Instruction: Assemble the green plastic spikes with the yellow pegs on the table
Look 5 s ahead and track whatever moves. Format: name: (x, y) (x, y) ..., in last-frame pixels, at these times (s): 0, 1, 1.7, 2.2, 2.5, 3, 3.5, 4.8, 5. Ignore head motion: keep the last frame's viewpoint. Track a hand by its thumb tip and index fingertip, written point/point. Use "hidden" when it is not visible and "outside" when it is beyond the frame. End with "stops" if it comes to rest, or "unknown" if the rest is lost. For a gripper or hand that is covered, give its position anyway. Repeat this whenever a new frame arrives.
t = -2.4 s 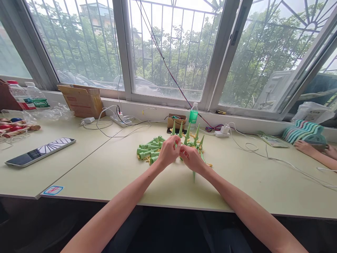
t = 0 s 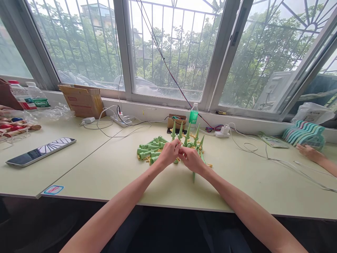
left hand: (181, 144)/(181, 148) (181, 144)/(181, 147) (181, 144)/(181, 147) (181, 145)/(182, 145) (181, 145)/(183, 141) (181, 145)/(183, 140) (181, 145)/(182, 146) (180, 145)/(181, 149) (180, 145)/(181, 149)

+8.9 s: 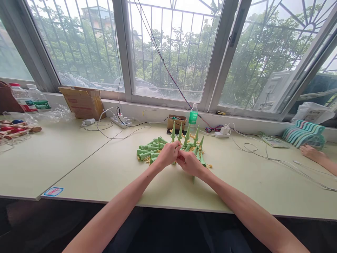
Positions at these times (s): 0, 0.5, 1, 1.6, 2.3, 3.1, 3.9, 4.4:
left hand: (180, 146)/(181, 150) (180, 146)/(180, 150) (180, 146)/(180, 150) (180, 146)/(181, 150) (180, 146)/(180, 150) (182, 147)/(176, 155) (182, 147)/(177, 154) (179, 145)/(173, 153)

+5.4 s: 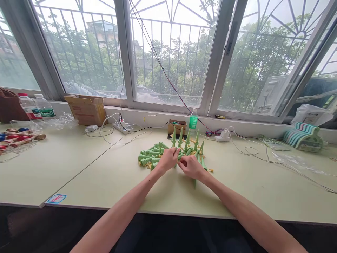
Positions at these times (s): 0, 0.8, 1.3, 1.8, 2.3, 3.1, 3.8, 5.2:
small yellow peg: hidden (178, 158) (184, 152) (183, 151) (183, 151) (183, 150) (182, 150) (181, 153)
left hand: (179, 149)/(174, 157) (178, 144)/(177, 154) (183, 153)/(182, 151) stops
right hand: (180, 163)/(183, 168) (179, 159)/(180, 161) (184, 152)/(189, 159) (184, 151)/(186, 158) (184, 153)/(184, 156) (184, 152)/(184, 155) (184, 152)/(184, 154) (182, 154)/(187, 161)

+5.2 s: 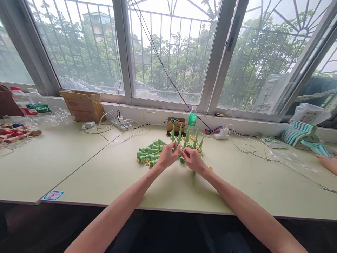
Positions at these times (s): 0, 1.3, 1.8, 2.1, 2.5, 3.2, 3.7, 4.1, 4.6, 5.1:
right hand: (181, 151)/(186, 159) (180, 155)/(184, 160) (180, 154)/(187, 161) (180, 155)/(186, 161) (180, 157)/(183, 163) (180, 157)/(182, 164) stops

